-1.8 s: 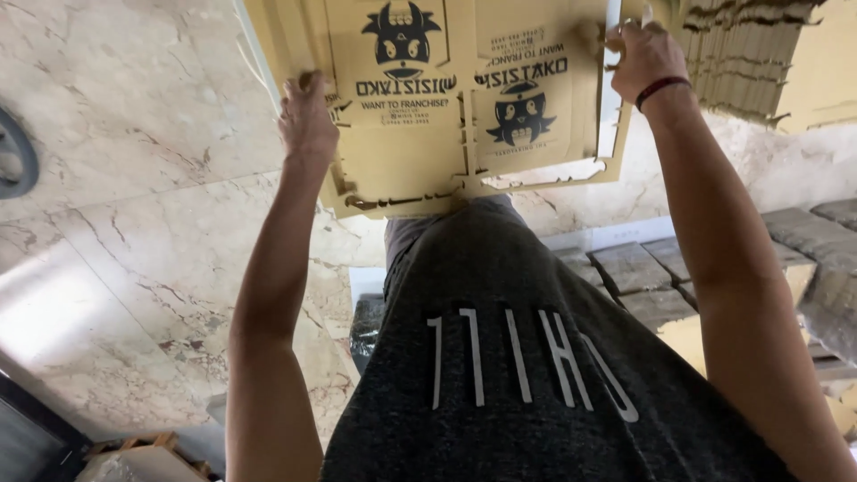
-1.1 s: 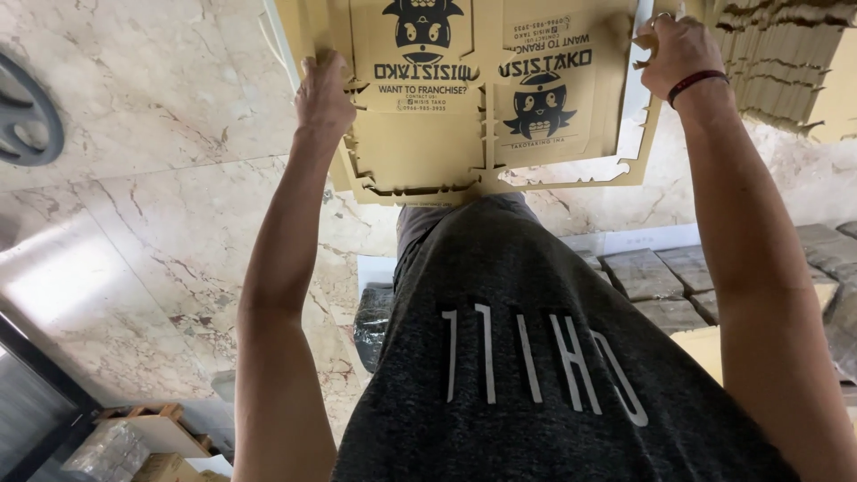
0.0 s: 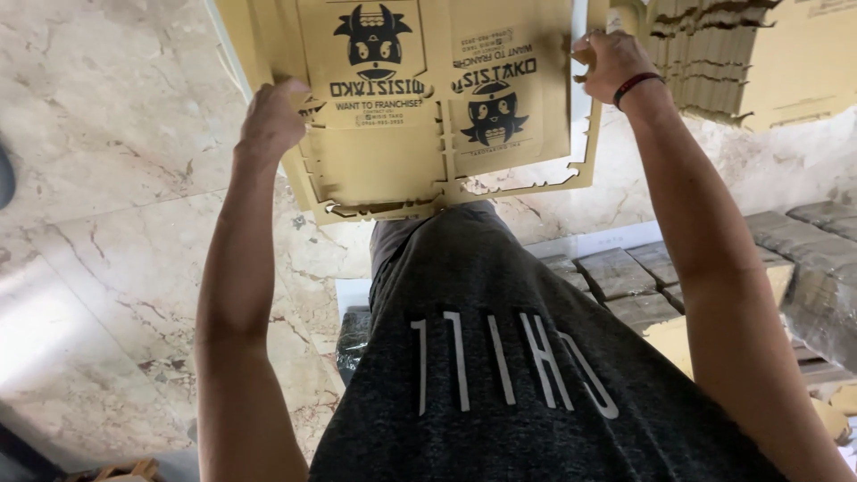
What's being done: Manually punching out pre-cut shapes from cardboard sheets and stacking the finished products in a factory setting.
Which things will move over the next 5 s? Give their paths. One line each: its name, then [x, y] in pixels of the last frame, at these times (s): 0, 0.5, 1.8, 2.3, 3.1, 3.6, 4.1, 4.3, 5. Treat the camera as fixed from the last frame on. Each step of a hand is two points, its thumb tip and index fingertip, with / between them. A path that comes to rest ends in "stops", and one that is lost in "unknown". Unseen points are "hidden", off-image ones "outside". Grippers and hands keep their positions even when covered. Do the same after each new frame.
cardboard cutout frame: [439, 70] [442, 74] outside outside outside stops
printed cardboard box blanks: [375, 88] [375, 88] [375, 88] [375, 88] [375, 88] [384, 116] [404, 127] [460, 94] outside
left hand: [289, 122]/[309, 89] [260, 121]/[295, 92] outside outside [306, 113]/[247, 80] [365, 175]/[321, 149] [368, 182]/[358, 151] [423, 141]/[408, 112] [784, 126]/[828, 49]
right hand: [595, 80]/[577, 48] [638, 68]/[613, 44] unknown

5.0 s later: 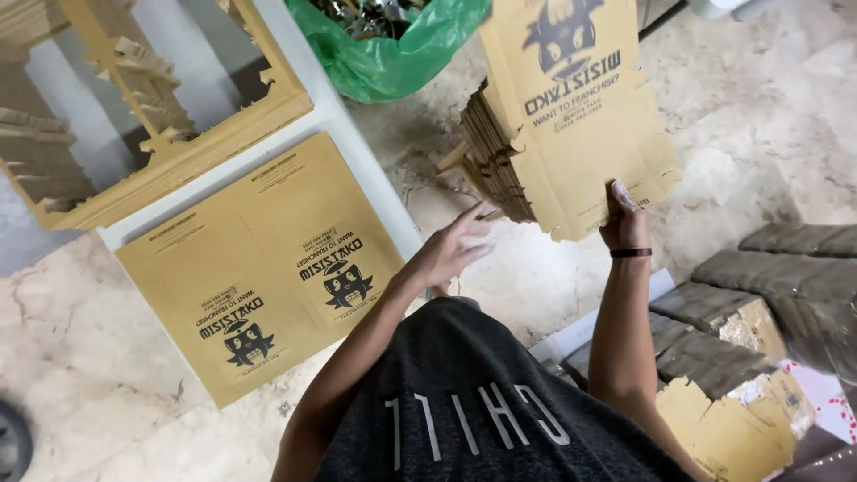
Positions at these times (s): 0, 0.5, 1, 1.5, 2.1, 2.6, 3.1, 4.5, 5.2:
printed cardboard box blanks: [581, 104] [562, 132] [557, 142] stops
two-logo die-cut cardboard sheet: [262, 265] [262, 265] [262, 265] [252, 268] [238, 270] [237, 271] [236, 276] [263, 277] [269, 267]
left hand: [483, 255]/[481, 203] [334, 333]/[319, 315] [214, 377]/[182, 384] [205, 369]/[199, 367] [193, 373]/[187, 371] [191, 376]/[192, 381] [193, 377]/[194, 385] [373, 314]/[364, 271] [370, 289]/[384, 259]
right hand: [612, 186]/[613, 180] [594, 177]/[599, 181] [506, 226]/[515, 229] [398, 272]/[407, 266] [393, 272]/[401, 267] [391, 264]/[407, 258] [376, 273]/[405, 268] [397, 317]/[403, 325] [392, 313]/[392, 332]

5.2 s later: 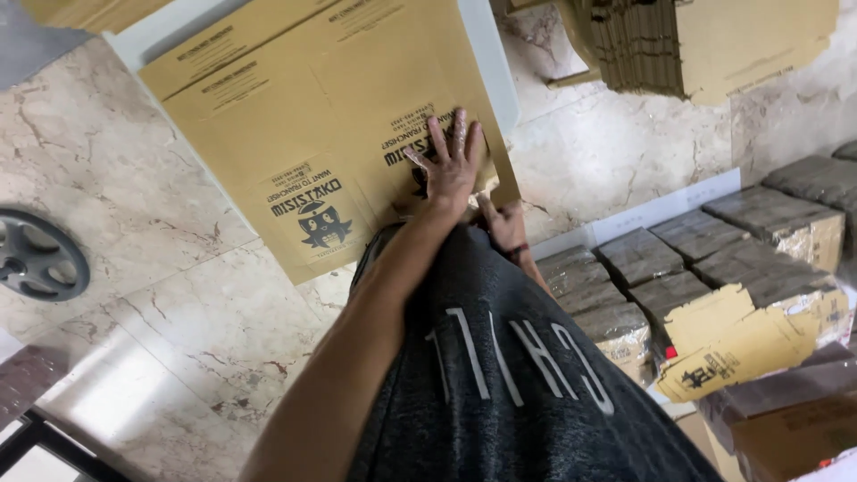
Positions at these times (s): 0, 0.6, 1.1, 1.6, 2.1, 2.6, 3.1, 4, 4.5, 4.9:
two-logo die-cut cardboard sheet: [337, 123] [324, 137] [318, 131] [325, 136] [328, 129] [324, 129] [333, 141] [315, 129] [319, 130] [312, 125]
left hand: [452, 163]/[473, 127] [459, 145]/[451, 81] [429, 155]/[449, 80] [437, 93]/[419, 25] [430, 107]/[430, 32] [435, 105]/[428, 29] [439, 106]/[442, 69] outside [419, 12]/outside [403, 16]/outside
right hand: [474, 195]/[471, 215] [473, 141]/[475, 165] [452, 114]/[455, 139] [462, 107]/[461, 135] [466, 95]/[464, 125] [465, 74]/[460, 111] [451, 72]/[472, 94] [415, 12]/[424, 34] outside/[418, 23] outside/[416, 15]

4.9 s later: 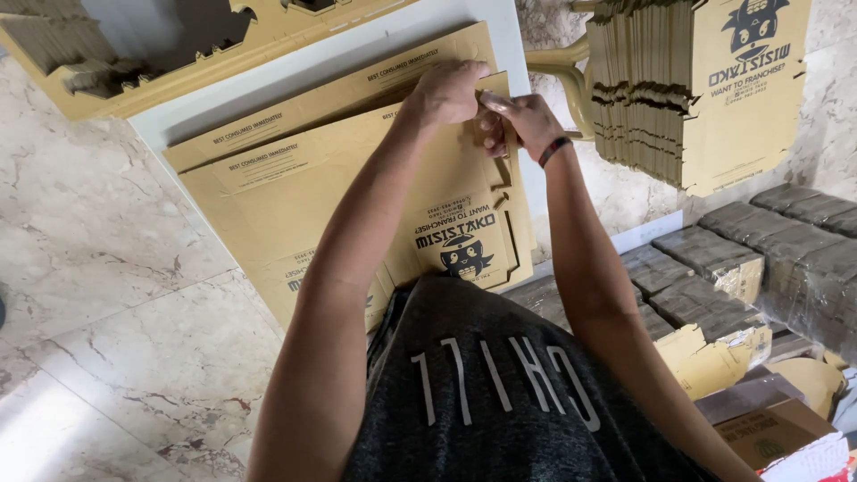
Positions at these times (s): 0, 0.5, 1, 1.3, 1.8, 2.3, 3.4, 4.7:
two-logo die-cut cardboard sheet: [364, 208] [354, 204] [356, 219] [371, 265] [372, 253] [366, 279] [376, 292] [388, 326]
left hand: [462, 107]/[482, 81] [478, 100]/[477, 98] [408, 183]/[443, 125] [409, 189]/[437, 141] [418, 200]/[437, 134] [398, 215]/[405, 185] [388, 313]/[391, 258] [387, 323]/[385, 271]
right hand: [480, 93]/[486, 119] [475, 107]/[483, 145] [470, 78]/[479, 111] [438, 141]/[460, 169] [585, 120]/[576, 125] [450, 298]/[448, 305] [371, 333]/[377, 335] outside

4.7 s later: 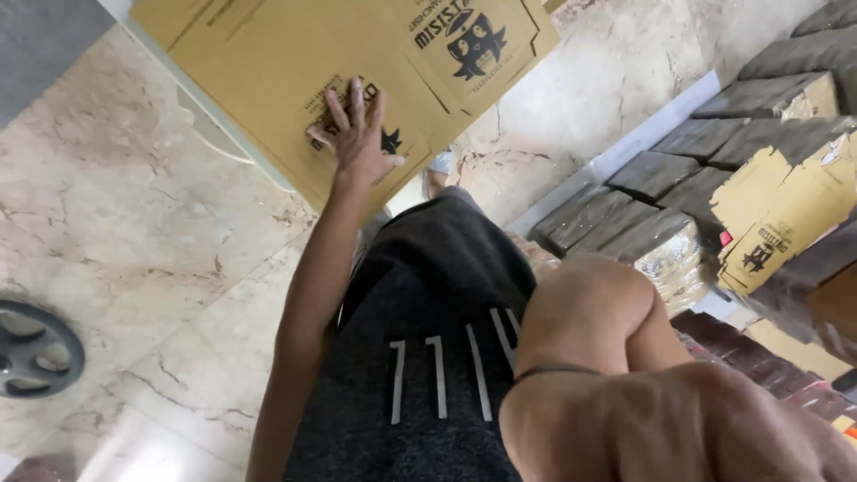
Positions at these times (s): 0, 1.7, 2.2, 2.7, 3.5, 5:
two-logo die-cut cardboard sheet: [368, 40] [300, 49] [271, 44] [263, 53] [354, 25] [281, 30]
left hand: [401, 162]/[379, 92] [347, 194]/[355, 176] [295, 181]/[284, 155] [324, 219]/[321, 223] [351, 202]/[352, 208] [261, 129]/[296, 143]

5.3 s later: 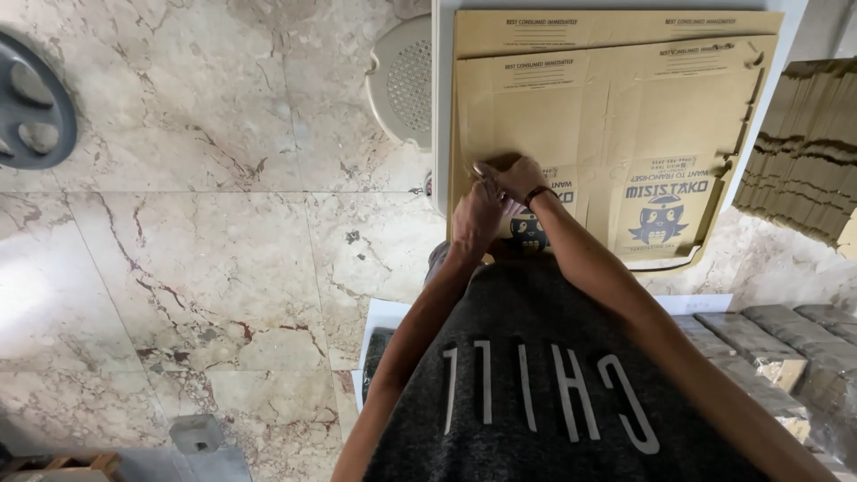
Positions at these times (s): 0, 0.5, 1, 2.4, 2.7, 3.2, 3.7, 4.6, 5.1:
two-logo die-cut cardboard sheet: [600, 158] [604, 150] [615, 164] [633, 171] [622, 166] [634, 156] [627, 148] [634, 142] [657, 130]
left hand: [515, 196]/[494, 203] [466, 171]/[484, 199] [514, 173]/[534, 200] [501, 239]/[474, 217] [571, 228]/[588, 164] [572, 180]/[576, 153] [564, 152]/[585, 88] [552, 163]/[577, 103] [555, 165]/[580, 108]
right hand: [463, 166]/[497, 180] [465, 171]/[492, 208] [492, 157]/[487, 163] [591, 250]/[596, 248] [570, 261]/[595, 252] [606, 189]/[590, 210] [600, 189]/[587, 200] [604, 179]/[591, 201] [632, 172]/[619, 196]

